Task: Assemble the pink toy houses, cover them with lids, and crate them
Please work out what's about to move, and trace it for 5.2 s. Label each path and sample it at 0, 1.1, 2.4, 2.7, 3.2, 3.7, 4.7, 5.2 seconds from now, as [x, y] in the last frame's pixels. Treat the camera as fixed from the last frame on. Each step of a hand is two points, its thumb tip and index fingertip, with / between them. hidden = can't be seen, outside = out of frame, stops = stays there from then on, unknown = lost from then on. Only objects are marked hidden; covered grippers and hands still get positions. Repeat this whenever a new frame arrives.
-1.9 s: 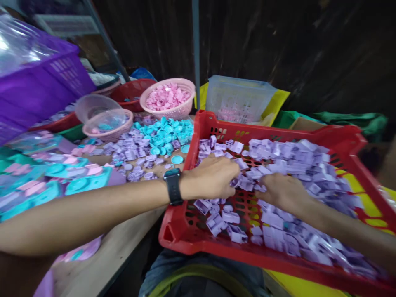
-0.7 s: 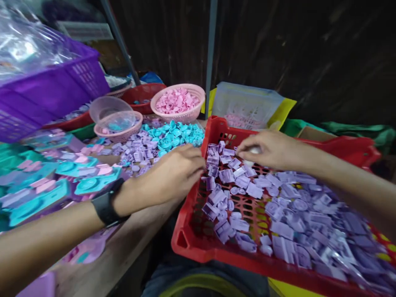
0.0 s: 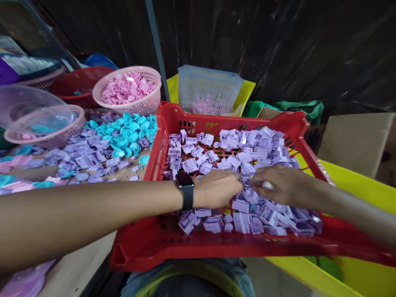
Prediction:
handful of purple toy wheels: hidden hidden [135, 149] [64, 180] hidden hidden hidden hidden
purple toy wheel: hidden hidden [237, 176] [154, 152] hidden hidden hidden hidden
left hand: [228, 193]/[231, 194] [239, 184]/[239, 176] [140, 150]/[143, 148] [69, 174]/[80, 179] [48, 168]/[65, 164] [137, 175]/[147, 177] [138, 184]/[148, 183] [139, 187]/[149, 185]
right hand: [258, 188]/[250, 191] [247, 190]/[245, 176] [234, 180]/[232, 179] [147, 162]/[151, 157] [148, 164]/[148, 167] [265, 221]/[247, 208] [267, 207]/[264, 206] [250, 202]/[250, 202]

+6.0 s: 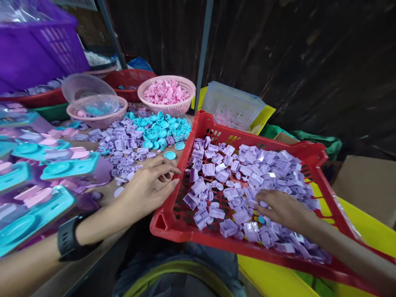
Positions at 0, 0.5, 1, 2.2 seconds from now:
left hand: [179, 179]/[181, 178] [180, 178]/[183, 177] [178, 178]/[183, 177] [218, 189]/[220, 193]
right hand: [254, 204]/[256, 206] [241, 192]/[231, 178] [232, 195]/[225, 183] [236, 190]/[228, 185]

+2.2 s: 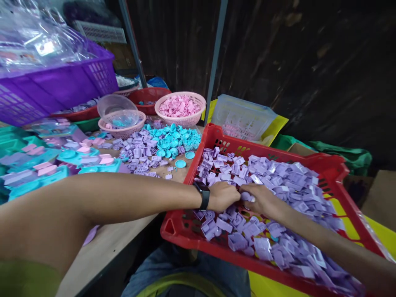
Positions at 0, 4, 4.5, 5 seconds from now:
left hand: [227, 200]/[229, 204] [219, 126]/[223, 128] [107, 226]/[119, 222] [87, 264]/[96, 254]

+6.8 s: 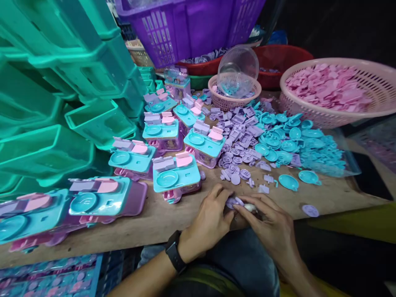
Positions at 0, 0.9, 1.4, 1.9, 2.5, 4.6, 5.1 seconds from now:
purple toy wheel: [231, 203] [228, 202] [228, 201] [284, 188] hidden hidden hidden
purple toy wheel: hidden hidden hidden hidden [235, 197] [253, 255] hidden
left hand: [228, 209]/[238, 200] [225, 209]/[234, 205] [221, 213]/[233, 208] [229, 189]/[237, 178] [230, 207]/[239, 204] unknown
right hand: [239, 204]/[237, 199] [235, 210]/[228, 207] [235, 209]/[224, 205] [296, 192]/[288, 189] [270, 195]/[263, 191] [246, 268]/[230, 249] unknown

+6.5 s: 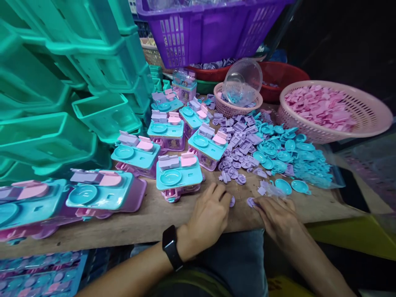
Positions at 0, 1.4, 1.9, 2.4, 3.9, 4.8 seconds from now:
flat purple plastic piece: hidden [277, 146] outside hidden hidden hidden
purple toy wheel: [231, 201] [233, 199] [233, 199] [233, 199] hidden [245, 187]
left hand: [225, 203]/[231, 200] [211, 189]/[226, 174] unknown
right hand: [257, 204]/[253, 205] [282, 145]/[278, 149] outside [298, 187]/[284, 182] [248, 174]/[242, 173] [254, 185]/[246, 188]

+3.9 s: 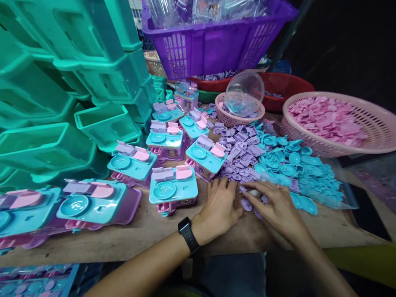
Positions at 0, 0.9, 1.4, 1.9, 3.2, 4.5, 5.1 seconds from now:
purple toy wheel: hidden hidden [261, 214] [261, 214] [232, 215] [263, 218] hidden
purple toy wheel: hidden hidden hidden hidden hidden [222, 208] [237, 218]
left hand: [241, 209]/[237, 188] [246, 211]/[242, 205] [226, 211]/[234, 198] [216, 209]/[223, 193] [225, 222]/[228, 217] [218, 215]/[224, 208] [232, 219]/[239, 219]
right hand: [247, 189]/[241, 187] [254, 201]/[246, 204] [266, 195]/[258, 190] [245, 196]/[236, 193] [237, 224]/[232, 216] [257, 223]/[258, 213] [241, 217]/[239, 215]

